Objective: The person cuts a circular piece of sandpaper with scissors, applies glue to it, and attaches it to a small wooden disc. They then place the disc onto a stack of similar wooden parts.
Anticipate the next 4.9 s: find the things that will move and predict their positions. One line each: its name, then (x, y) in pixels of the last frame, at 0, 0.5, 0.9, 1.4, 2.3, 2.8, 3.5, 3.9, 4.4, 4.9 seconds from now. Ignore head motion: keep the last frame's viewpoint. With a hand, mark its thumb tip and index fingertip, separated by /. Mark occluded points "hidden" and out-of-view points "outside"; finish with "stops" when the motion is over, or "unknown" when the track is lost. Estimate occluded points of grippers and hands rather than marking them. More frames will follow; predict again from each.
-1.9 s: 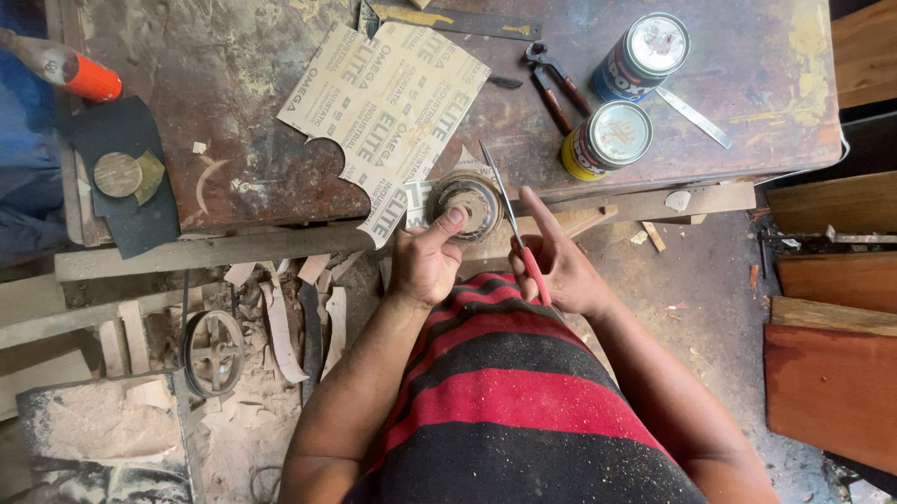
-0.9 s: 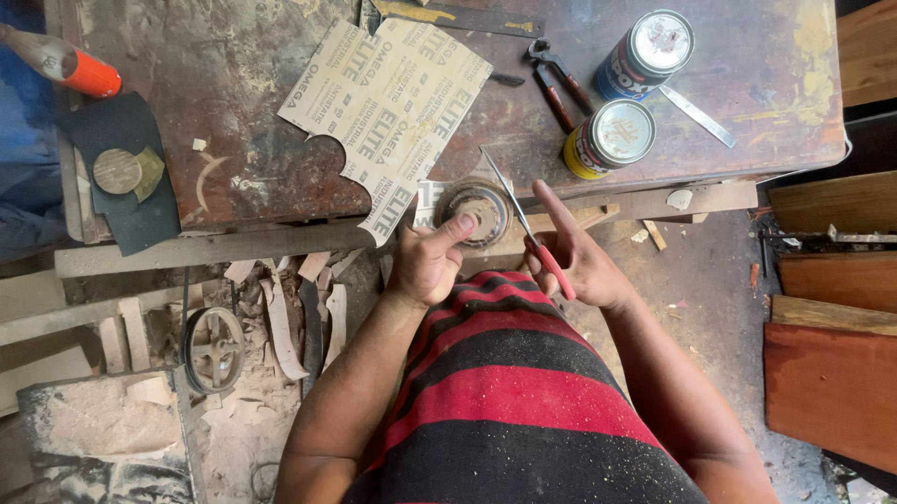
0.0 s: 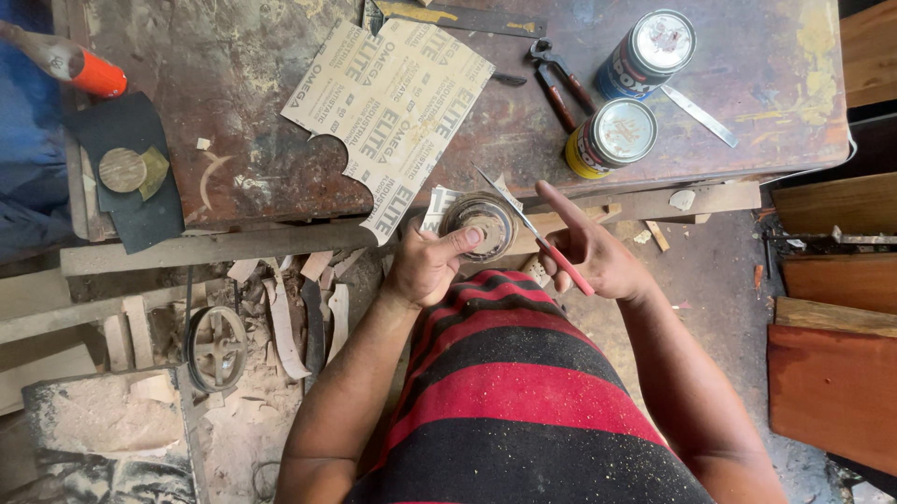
red-handled scissors: (541, 239) (541, 241) (540, 244) (542, 248) (542, 256) (520, 203) (546, 184) (550, 213) (525, 231) (521, 233)
round wooden sanding disc: (479, 228) (478, 234) (476, 241) (478, 253) (482, 262) (491, 246) (497, 216) (447, 199) (464, 212) (463, 215)
small round sandpaper piece: (467, 214) (464, 219) (461, 226) (465, 235) (469, 243) (481, 224) (499, 191) (451, 175) (471, 188) (471, 191)
left hand: (476, 234)/(482, 225) (479, 240)/(487, 226) (475, 247)/(487, 230) (477, 257)/(490, 237) (481, 267)/(495, 246) (493, 250)/(506, 226) (471, 214)/(486, 216) (440, 199)/(443, 173) (456, 213)/(465, 188) (457, 215)/(468, 194)
right hand: (548, 279)/(542, 187) (554, 285)/(540, 190) (559, 295)/(536, 194) (579, 298)/(539, 203) (555, 295)/(529, 202) (508, 250)/(533, 165) (514, 222)/(553, 157) (534, 271)/(552, 173) (530, 296)/(523, 185) (527, 282)/(524, 189)

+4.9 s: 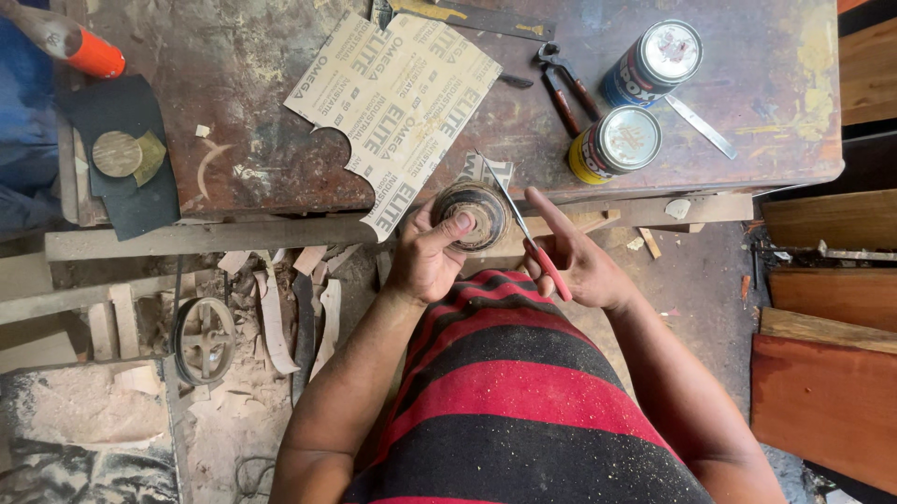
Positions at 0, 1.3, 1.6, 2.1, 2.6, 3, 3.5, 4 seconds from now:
red-handled scissors: (527, 235) (545, 251) (545, 255) (549, 266) (549, 267) (538, 275) (536, 267) (554, 212)
round wooden sanding disc: (471, 216) (485, 245) (484, 255) (487, 265) (481, 260) (482, 269) (482, 268) (462, 224)
small round sandpaper piece: (479, 192) (495, 227) (494, 237) (490, 253) (484, 249) hidden hidden hidden
left hand: (465, 215)/(477, 194) (484, 251)/(500, 228) (487, 262)/(503, 240) (489, 276)/(508, 254) (484, 272)/(495, 244) (480, 281)/(499, 257) (482, 276)/(500, 254) (424, 208)/(453, 201)
right hand: (531, 285)/(531, 192) (560, 300)/(534, 202) (563, 304)/(537, 205) (568, 307)/(538, 212) (564, 311)/(542, 214) (544, 300)/(531, 216) (537, 314)/(534, 209) (552, 237)/(571, 184)

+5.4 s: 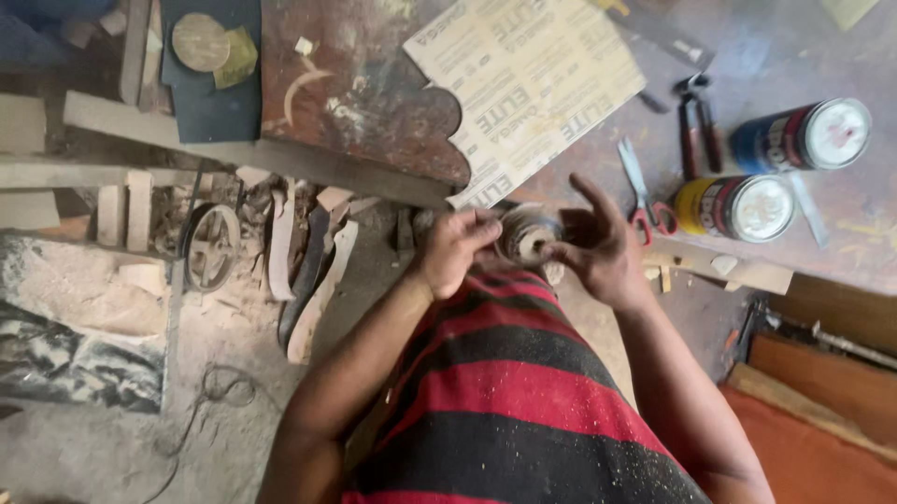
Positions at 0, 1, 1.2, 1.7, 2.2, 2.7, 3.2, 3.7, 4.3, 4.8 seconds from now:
red-handled scissors: (643, 200) (643, 200) (643, 200) (643, 200) (643, 200) (643, 200) (639, 200) (629, 222) (554, 270) (560, 278)
round wooden sanding disc: (530, 235) (542, 232) (571, 245) (614, 268) (615, 261) (492, 162) (439, 154) (466, 190) (510, 217) (513, 231)
small round sandpaper piece: hidden (547, 218) (575, 232) (619, 255) (620, 246) (496, 151) (443, 142) (470, 178) hidden hidden
left hand: (494, 224)/(504, 220) (505, 231)/(507, 217) (528, 242)/(533, 228) (567, 262)/(572, 250) (601, 287)/(614, 238) (480, 166)/(489, 143) (433, 158)/(439, 137) (460, 191)/(467, 165) (497, 219)/(514, 191) (502, 234)/(524, 210)
right hand: (543, 246)/(576, 175) (558, 249)/(586, 182) (596, 263)/(611, 195) (648, 289)/(648, 221) (633, 278)/(645, 211) (620, 190)/(640, 165) (638, 213)/(669, 188) (612, 241)/(657, 192) (544, 327)/(585, 225) (542, 337)/(595, 235)

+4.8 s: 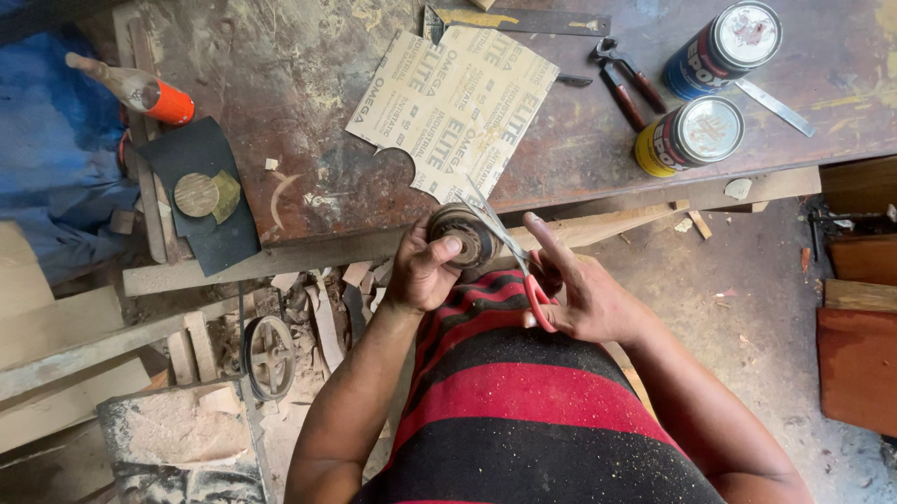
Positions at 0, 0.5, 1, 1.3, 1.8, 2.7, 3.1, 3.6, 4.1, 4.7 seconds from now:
red-handled scissors: (523, 262) (528, 262) (536, 273) (534, 270) (532, 275) (590, 159) (604, 147) stops
round wooden sanding disc: (462, 238) (469, 248) (480, 267) (483, 271) (480, 274) (496, 256) (430, 243) (395, 185) (398, 177) (398, 177)
small round sandpaper piece: hidden hidden hidden hidden hidden (496, 245) (431, 235) (400, 170) (392, 170) (392, 170)
glue bottle with orange label: (147, 94) (147, 94) (147, 94) (147, 94) (147, 94) (147, 94) (147, 94) (147, 94) (181, 84) (469, 243)
small brown bottle stopper: (77, 62) (77, 62) (77, 62) (77, 62) (77, 62) (77, 62) hidden hidden hidden (436, 200)
left hand: (453, 244)/(465, 217) (458, 254)/(475, 226) (472, 275)/(493, 254) (475, 282)/(501, 259) (476, 286)/(497, 266) (496, 259)/(502, 240) (434, 248)/(425, 232) (208, 122)/(147, 114) (161, 23)/outside (408, 182)/(417, 171)
right hand: (524, 319)/(531, 213) (534, 292)/(537, 206) (543, 313)/(536, 214) (541, 318)/(537, 215) (551, 317)/(530, 223) (592, 178)/(612, 141) (551, 195)/(563, 151) (431, 199)/(412, 178) (417, 211)/(434, 167) (457, 264)/(506, 214)

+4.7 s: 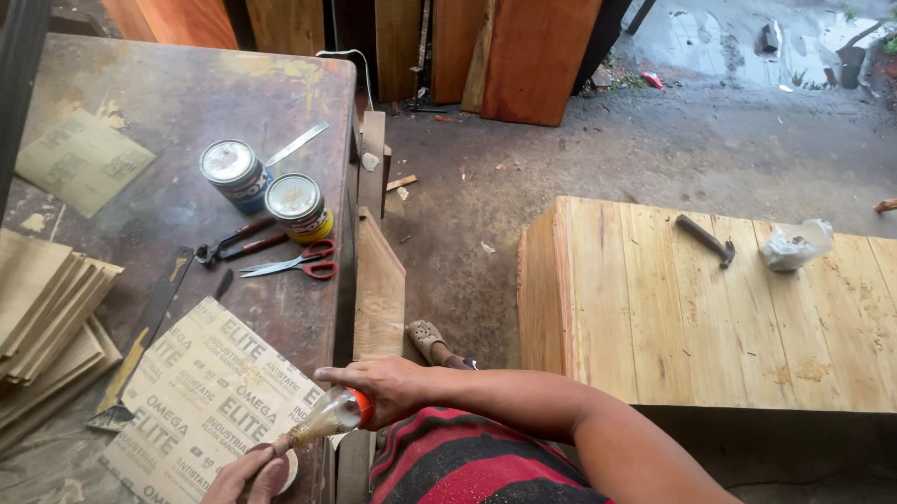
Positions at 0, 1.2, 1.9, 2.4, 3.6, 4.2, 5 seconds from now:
small round sandpaper piece: (246, 485) (246, 485) (302, 405) (313, 396) (290, 419) (284, 425) (293, 418)
glue bottle with orange label: (334, 413) (374, 373) (373, 367) (361, 357) (322, 383) (325, 374) (332, 376)
small brown bottle stopper: (278, 447) hidden hidden hidden outside stops
left hand: (269, 465)/(260, 453) outside (289, 425)/(276, 390) (289, 420)/(300, 375) (280, 432)/(297, 390) (275, 440)/(288, 391) (288, 423)/(298, 399)
right hand: (357, 425)/(317, 372) (395, 400)/(366, 348) (399, 372)/(362, 332) (379, 344)/(341, 323) (358, 351)/(304, 347) (366, 360)/(316, 339) (366, 364)/(320, 342)

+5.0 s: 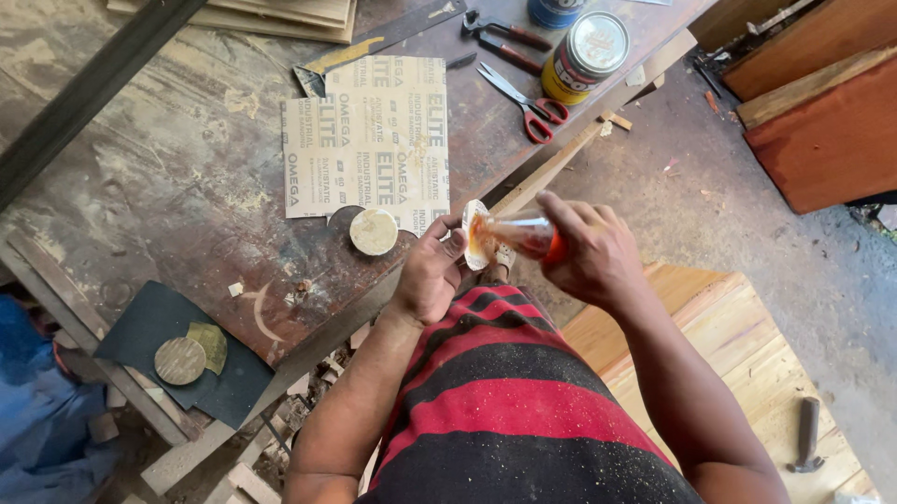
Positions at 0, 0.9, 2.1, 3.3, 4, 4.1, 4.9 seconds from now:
small round sandpaper piece: (476, 234) (476, 233) (479, 225) (266, 431) (246, 448) (249, 442) (308, 426)
glue bottle with orange label: (533, 237) (534, 242) (528, 244) (251, 243) stops
small brown bottle stopper: (299, 290) (299, 290) (299, 290) (299, 290) (299, 290) (295, 282) (206, 259)
left hand: (458, 230)/(472, 220) (458, 238)/(472, 229) (468, 238)/(479, 219) (245, 467)/(254, 429) (220, 486)/(231, 444) (223, 480)/(234, 439) (289, 442)/(302, 422)
right hand: (550, 254)/(543, 200) (548, 271)/(544, 209) (537, 283)/(537, 217) (264, 267)/(229, 205) (320, 279)/(286, 230) (319, 281)/(287, 231) (227, 257)/(149, 220)

